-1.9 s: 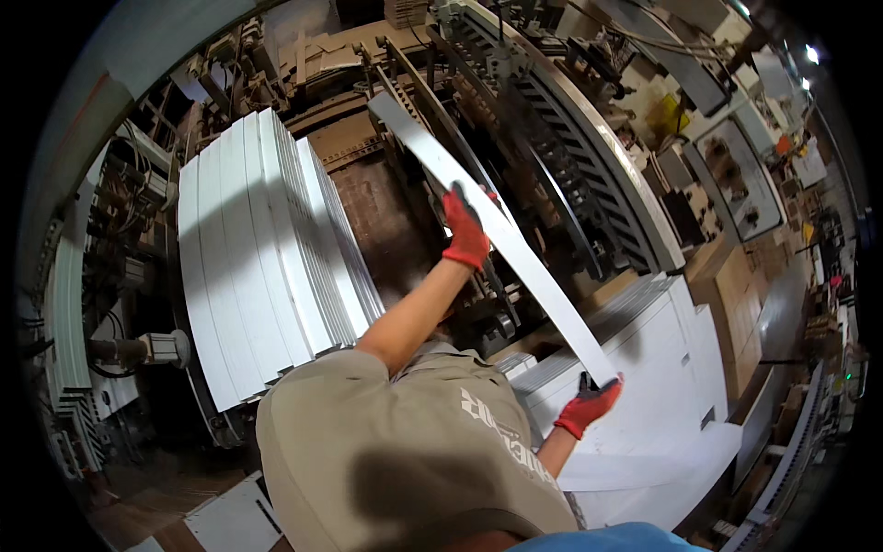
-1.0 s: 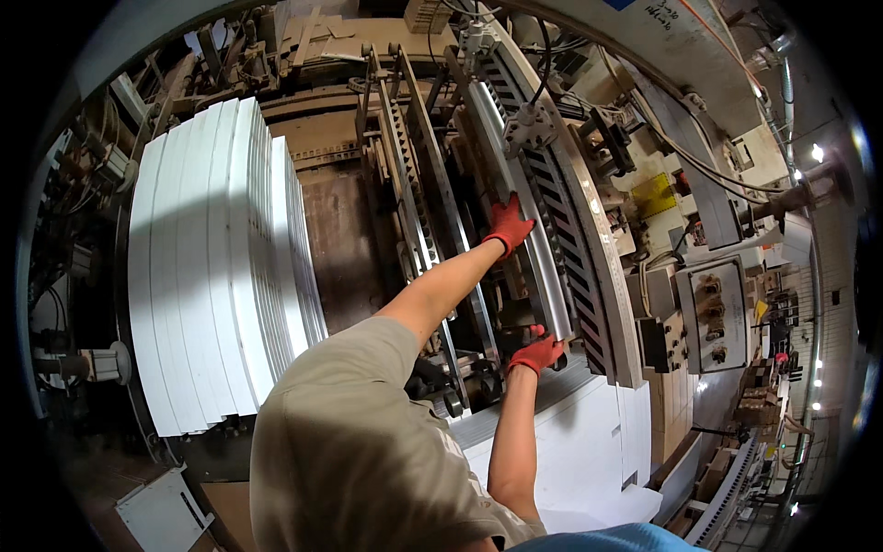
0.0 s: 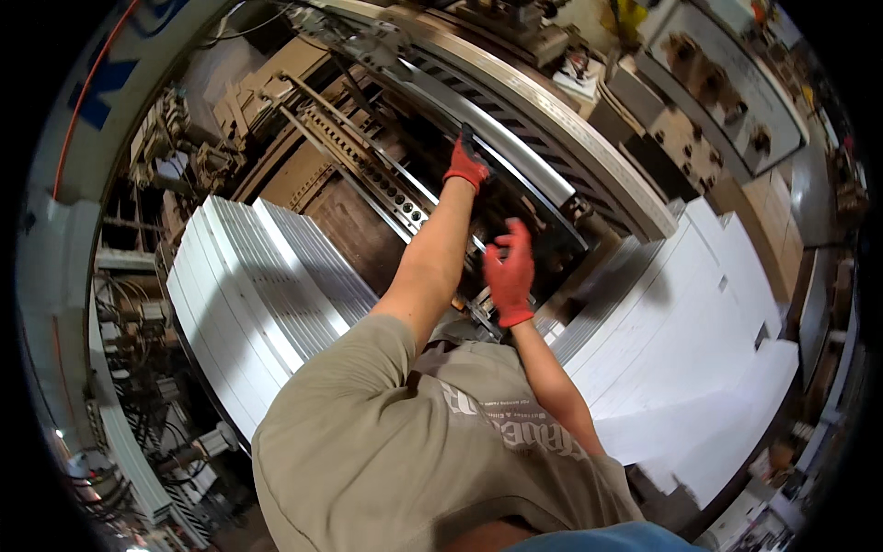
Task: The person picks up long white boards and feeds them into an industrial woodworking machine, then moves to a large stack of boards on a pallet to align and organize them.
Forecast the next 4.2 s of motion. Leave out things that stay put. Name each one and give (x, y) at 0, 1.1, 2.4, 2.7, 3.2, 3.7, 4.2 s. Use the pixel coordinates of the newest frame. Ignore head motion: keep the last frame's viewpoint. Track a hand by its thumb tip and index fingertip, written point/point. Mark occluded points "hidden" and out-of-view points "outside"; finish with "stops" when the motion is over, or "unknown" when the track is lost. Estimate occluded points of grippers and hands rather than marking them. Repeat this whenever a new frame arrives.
long white board: (497, 135) (479, 124) (479, 113) (486, 125) (496, 129) (447, 127) (340, 204)
left hand: (464, 123)/(476, 126) (470, 119)/(476, 133) (463, 127)/(480, 134) (468, 131)/(478, 140) (476, 154)/(486, 166) (501, 167)/(480, 173) (388, 277)/(365, 267)
right hand: (494, 248)/(512, 227) (474, 254)/(483, 243) (476, 244)/(487, 238) (467, 241)/(477, 239) (534, 205)/(549, 195) (525, 252)/(525, 245) (490, 265)/(498, 237)

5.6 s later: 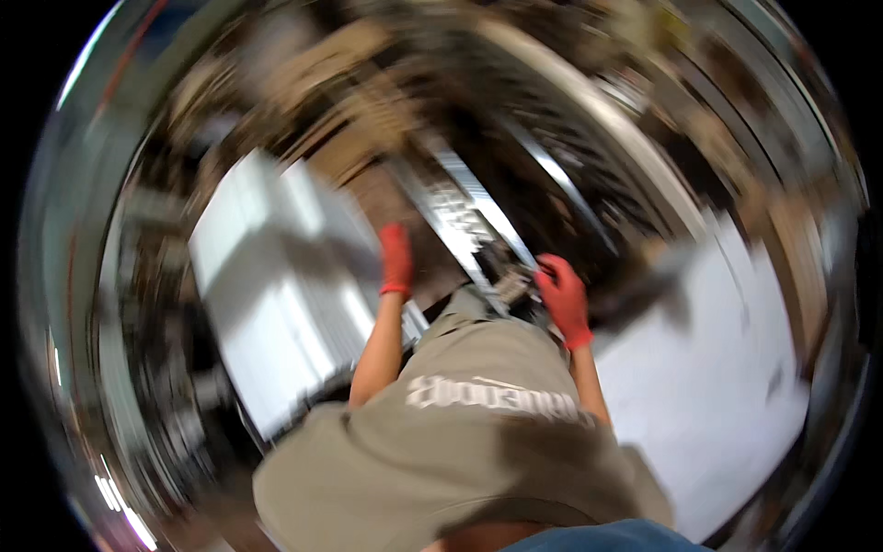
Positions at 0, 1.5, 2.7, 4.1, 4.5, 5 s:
long white board: hidden (701, 461) (564, 225) (509, 122) (536, 133) (523, 141)
left hand: (401, 232)/(403, 230) (431, 199)/(398, 186) (481, 118)/(489, 129) (533, 128)/(531, 130) (521, 125)/(534, 134) (501, 132)/(514, 134)
right hand: (539, 275)/(543, 259) (706, 459)/(704, 452) (686, 366)/(689, 357) (576, 217)/(591, 199) (522, 258)/(522, 244) (508, 265)/(506, 259)

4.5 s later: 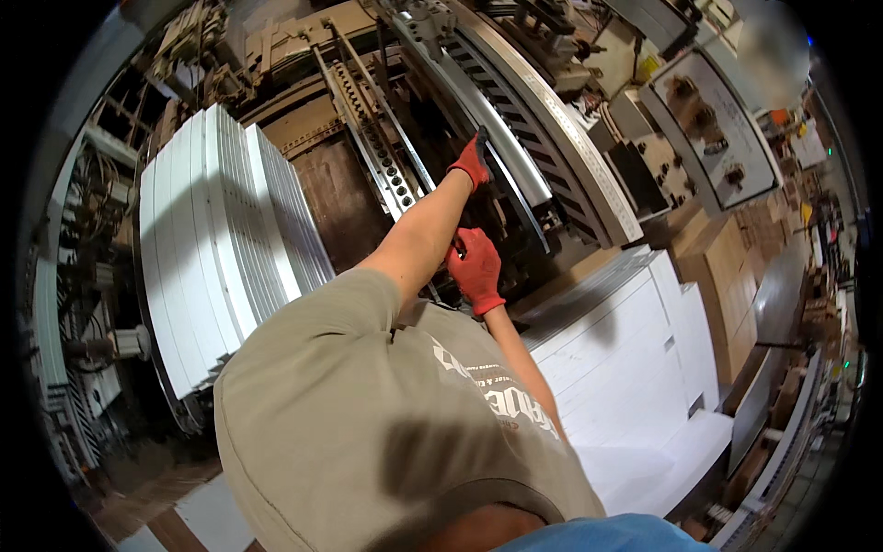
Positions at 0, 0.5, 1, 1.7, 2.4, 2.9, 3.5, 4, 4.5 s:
long white board: (497, 131) (482, 136) (480, 123) (481, 119) (459, 97) (459, 97) (423, 101) (302, 141) (241, 203)
left hand: (482, 125)/(492, 137) (463, 127)/(473, 132) (467, 123)/(478, 134) (479, 133)/(494, 142) (484, 147)/(492, 160) (473, 146)/(485, 157) (474, 153)/(477, 161) (347, 219)/(332, 199) (303, 261)/(281, 257)
right hand: (459, 243)/(461, 229) (444, 248)/(443, 241) (445, 241)/(445, 233) (458, 247)/(458, 241) (464, 245)/(464, 239) (515, 211)/(534, 204) (473, 247)/(477, 241) (466, 248)/(476, 230) (518, 256)/(519, 234)

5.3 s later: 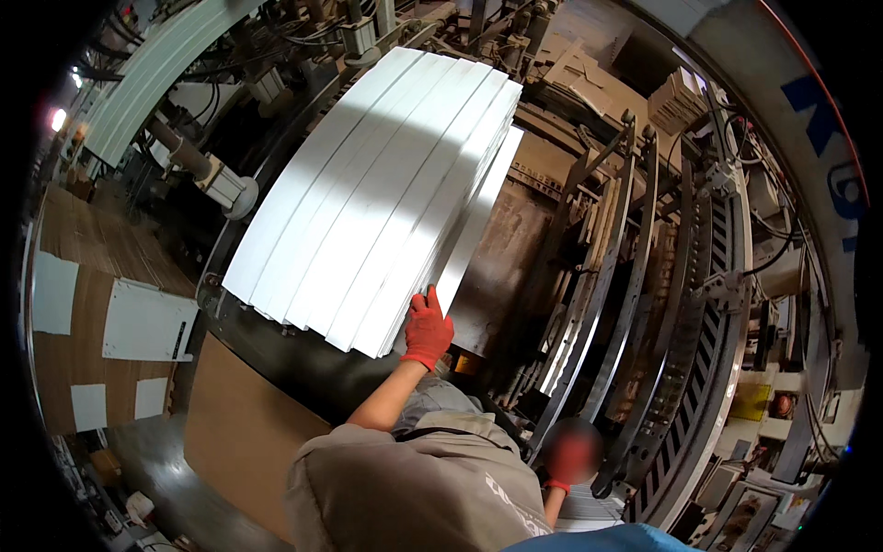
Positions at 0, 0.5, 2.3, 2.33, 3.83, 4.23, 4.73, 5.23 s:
long white board: (473, 232) (495, 217) (474, 225) stops
long white board: hidden hidden hidden hidden outside outside (586, 499) (645, 384)
left hand: (450, 319)/(430, 291) (453, 323)/(437, 286) (555, 416)/(586, 409) (552, 424)/(582, 421) (542, 535)/(576, 534) (600, 412)/(610, 415) (635, 369)/(634, 383) (654, 344)/(646, 316)
right hand: (561, 442)/(576, 431) (558, 442)/(572, 433) (571, 435)/(569, 436) (573, 443)/(571, 444) outside outside outside (586, 495)/(585, 498)

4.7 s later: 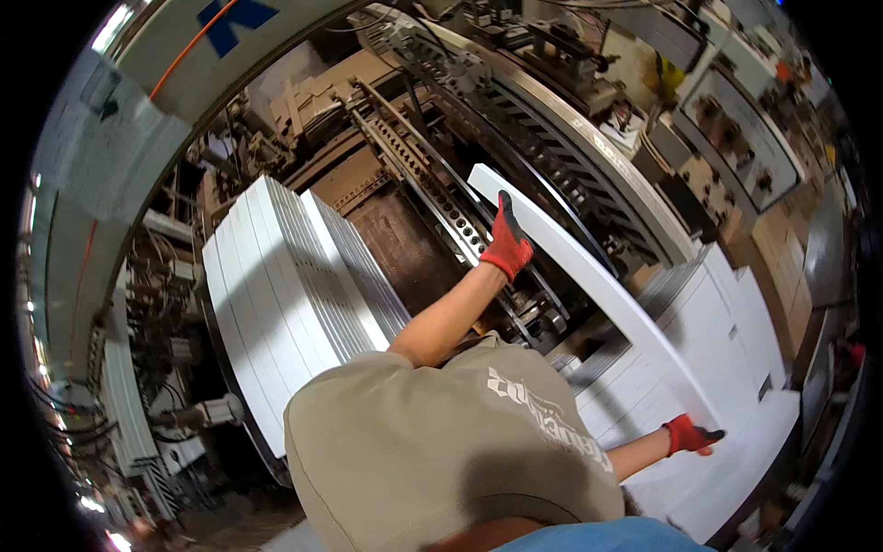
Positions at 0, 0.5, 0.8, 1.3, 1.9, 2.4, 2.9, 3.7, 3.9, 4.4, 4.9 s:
long white board: (607, 293) (538, 180) (511, 149) (517, 140) (523, 150) (540, 166) (530, 167) (584, 198) (586, 210) (550, 177) (541, 164)
left hand: (497, 191)/(522, 195) (512, 156)/(486, 153) (536, 160)/(504, 145) (534, 152)/(508, 136) (518, 162)/(530, 168) (523, 157)/(532, 165) (520, 161)/(524, 169) (531, 160)/(551, 171) (535, 160)/(559, 174) (533, 162)/(545, 172) (540, 192)/(543, 210)
right hand: (726, 433)/(728, 418) (623, 286)/(627, 288) (612, 247)/(616, 252) (596, 244)/(601, 237) (561, 265)/(574, 246) (533, 294)/(536, 274) (533, 297)/(538, 276) (544, 298)/(548, 282) (547, 296)/(551, 280) (546, 299)/(551, 284) (566, 245)/(578, 235)

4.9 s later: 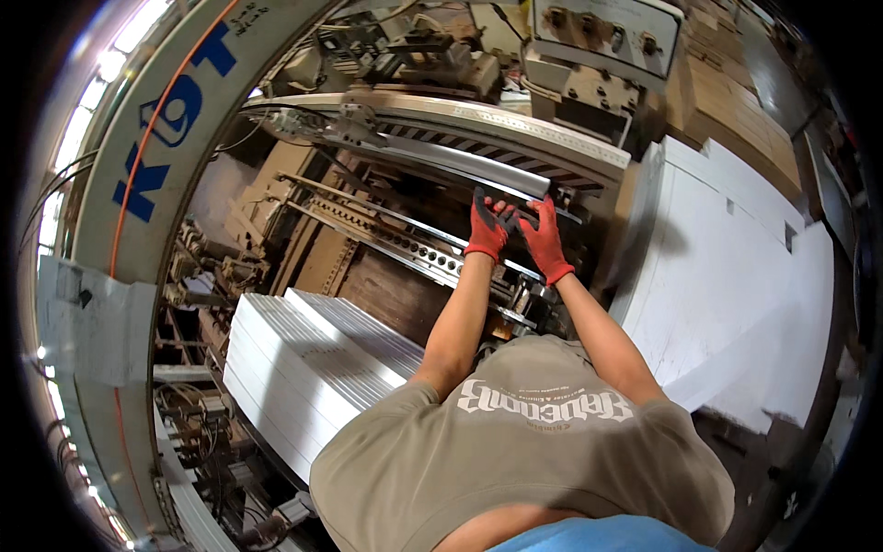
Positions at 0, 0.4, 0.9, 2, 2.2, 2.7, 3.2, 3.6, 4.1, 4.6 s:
long white board: (462, 163) (434, 184) (358, 252) (338, 340) stops
left hand: (475, 188)/(487, 202) (468, 193)/(475, 202) (429, 306)/(411, 303) (426, 343)/(417, 333) (421, 350)/(409, 345) (370, 367)/(376, 368) (414, 278)/(404, 272) (445, 262)/(406, 257) (438, 236)/(394, 229) (463, 242)/(428, 223)
right hand: (520, 222)/(527, 207) (514, 273)/(514, 262) (517, 285)/(506, 259) (526, 272)/(519, 250) (524, 271)/(517, 251) (522, 275)/(517, 257) (522, 278)/(523, 266) (685, 360)/(708, 368) (695, 393)/(701, 405) (680, 392)/(686, 408)

